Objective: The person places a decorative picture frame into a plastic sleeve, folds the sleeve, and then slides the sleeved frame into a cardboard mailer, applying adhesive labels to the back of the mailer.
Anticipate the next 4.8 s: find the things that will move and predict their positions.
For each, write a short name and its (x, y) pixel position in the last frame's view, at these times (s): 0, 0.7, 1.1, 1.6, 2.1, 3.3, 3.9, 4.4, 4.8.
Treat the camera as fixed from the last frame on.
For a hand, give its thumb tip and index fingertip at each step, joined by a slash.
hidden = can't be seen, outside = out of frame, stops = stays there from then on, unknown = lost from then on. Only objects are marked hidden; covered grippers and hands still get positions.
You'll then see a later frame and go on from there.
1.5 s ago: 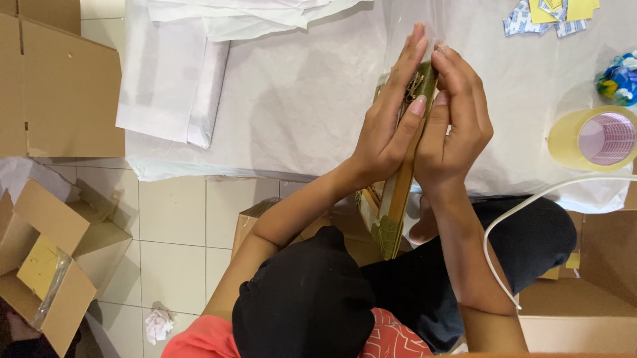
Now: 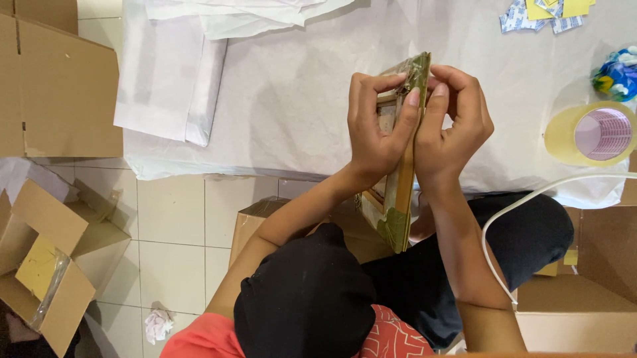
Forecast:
decorative picture frame in clear plastic sleeve: (396, 159) (401, 153) (397, 144) (411, 109) (411, 94) (410, 85) (408, 82) (397, 90) (411, 53)
left hand: (411, 96)/(402, 77) (389, 110)/(403, 106) (326, 83)/(349, 80) (344, 65)/(359, 53) (351, 59)/(357, 39) (345, 88)/(349, 88) (340, 91)/(339, 53) (335, 87)/(342, 71) (337, 55)/(345, 38)
right hand: (443, 88)/(434, 71) (440, 75)/(450, 70) (453, 75)/(462, 64) (523, 64)/(534, 39) (514, 74)/(523, 54) (473, 80)/(483, 80) (470, 85)/(480, 84) (460, 85)/(471, 65) (471, 67)/(483, 69)

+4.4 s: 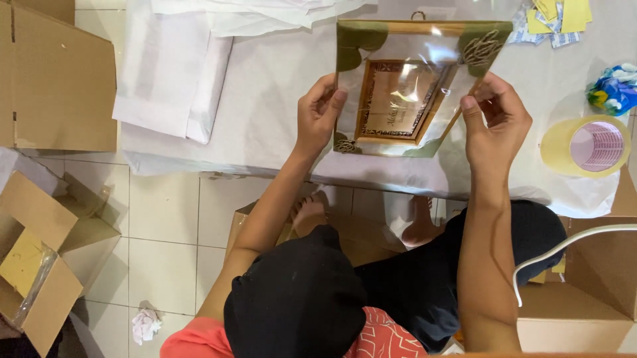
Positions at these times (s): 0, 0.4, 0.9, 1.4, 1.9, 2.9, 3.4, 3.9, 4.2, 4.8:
decorative picture frame in clear plastic sleeve: (403, 96) (419, 61) (415, 49) (414, 48) (414, 49) (414, 50) (412, 47) (414, 45) (410, 44) (396, 29)
left hand: (343, 91)/(349, 75) (346, 60)/(354, 44) (346, 53)/(356, 41) (346, 57)/(355, 45) (347, 60)/(356, 50) (353, 33)/(360, 37) (353, 37)/(355, 48) (353, 46)/(362, 46) (351, 55)/(363, 46) (343, 53)/(321, 20)
right hand: (464, 94)/(476, 75) (477, 77)/(488, 80) (469, 72)/(482, 73) (461, 75)/(470, 69) (474, 61)/(472, 70) (483, 55)/(475, 57) (474, 60)/(468, 72) (467, 65)/(462, 75) (447, 77)/(443, 75) (430, 82)/(455, 51)

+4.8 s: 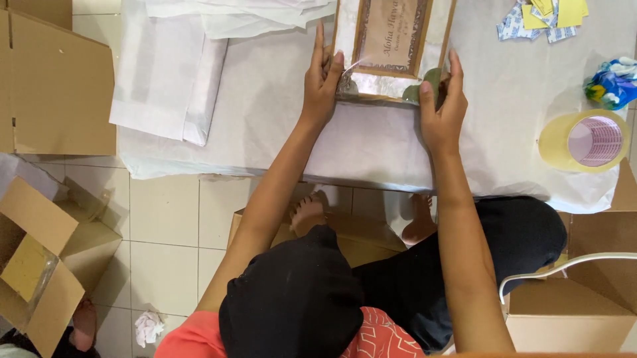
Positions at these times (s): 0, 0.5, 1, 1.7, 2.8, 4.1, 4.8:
decorative picture frame in clear plastic sleeve: (392, 30) (383, 39) (385, 39) (384, 42) (386, 40) (387, 42) (391, 37)
left hand: (339, 55)/(316, 22) (348, 98)/(337, 60) (343, 94)/(347, 79) (344, 96)/(345, 93) (351, 101)/(348, 99) (343, 96)/(349, 84) (348, 99)/(356, 93)
right hand: (427, 82)/(452, 50) (397, 104)/(433, 60) (404, 103)/(419, 75) (407, 106)/(412, 85) (418, 102)/(415, 104) (412, 104)/(419, 91) (420, 96)/(419, 101)

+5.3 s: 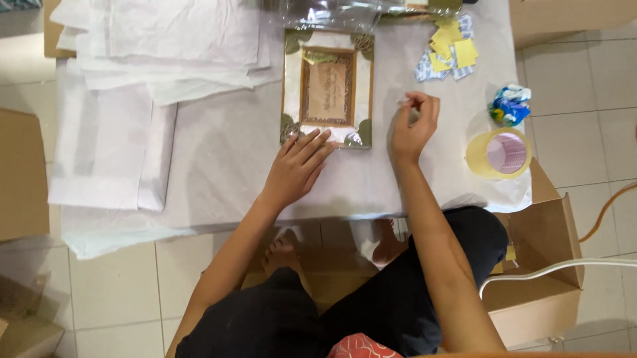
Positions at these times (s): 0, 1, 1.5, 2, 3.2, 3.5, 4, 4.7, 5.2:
decorative picture frame in clear plastic sleeve: (327, 87) (331, 93) (331, 93) (331, 93) (331, 93) (331, 93) (331, 93) (334, 98) (362, 121)
small piece of clear tape: hidden hidden hidden hidden hidden hidden (398, 117) (404, 123) (429, 112)
left hand: (326, 162)/(337, 144) (326, 162)/(340, 141) (325, 162)/(340, 141) (325, 160)/(339, 141) (324, 160)/(339, 142) (325, 160)/(339, 142) (322, 155)/(333, 144) (327, 144)/(337, 142) (346, 129)/(357, 122)

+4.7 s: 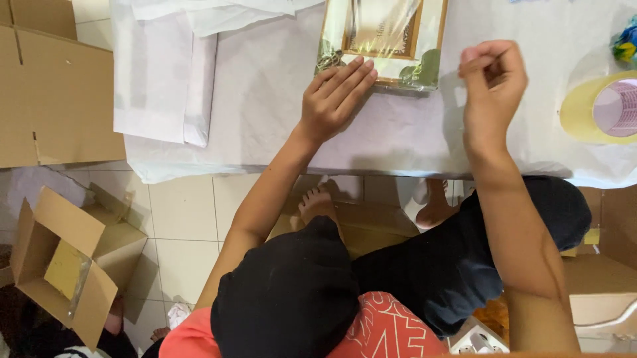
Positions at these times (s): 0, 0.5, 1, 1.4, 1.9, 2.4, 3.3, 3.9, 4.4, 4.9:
decorative picture frame in clear plastic sleeve: (384, 20) (411, 46) (405, 7) (406, 10) (406, 15) (414, 27) (416, 41) (416, 45) (415, 47) (419, 49)
small piece of clear tape: (466, 50) (505, 32) (496, 35) (497, 43) (451, 36) (442, 52) (432, 56) (425, 44) (420, 45) (418, 36)
left hand: (364, 76)/(376, 72) (375, 45)/(389, 34) (388, 25)/outside (383, 15)/(380, 3) (388, 22)/(378, 9) (385, 29)/(377, 20) (392, 50)/(388, 55) (386, 59)/(396, 39) (378, 55)/(387, 49) (392, 58)/(402, 49)
right hand: (468, 49)/(472, 57) (506, 40)/(508, 50) (493, 43)/(497, 51) (503, 44)/(505, 54) (463, 35)/(462, 55) (457, 53)/(458, 53) (440, 60)/(443, 61) (435, 39)/(463, 40) (427, 43)/(451, 51) (421, 41)/(437, 59)

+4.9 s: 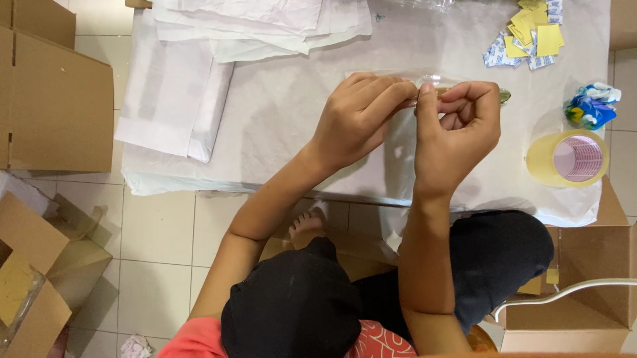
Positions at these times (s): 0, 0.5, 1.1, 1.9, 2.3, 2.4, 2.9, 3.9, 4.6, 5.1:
decorative picture frame in clear plastic sleeve: (420, 93) (418, 88) (417, 91) (418, 98) (421, 88) (422, 88) (419, 86) (366, 54) (385, 90) (385, 90)
left hand: (412, 95)/(420, 89) (402, 93)/(417, 87) (401, 99)/(415, 91) (400, 102)/(410, 92) (404, 86)/(415, 84) (405, 87)/(412, 87) (403, 99)/(412, 97) (332, 108)/(319, 92) (354, 152)/(349, 155) (341, 145)/(347, 140)
right hand: (432, 85)/(446, 100) (420, 91)/(422, 86) (434, 111)/(420, 96) (446, 114)/(455, 98) (469, 108)/(473, 98) (466, 109)/(469, 97) (452, 101)/(445, 110) (441, 112)/(449, 91) (453, 88)/(472, 58) unknown

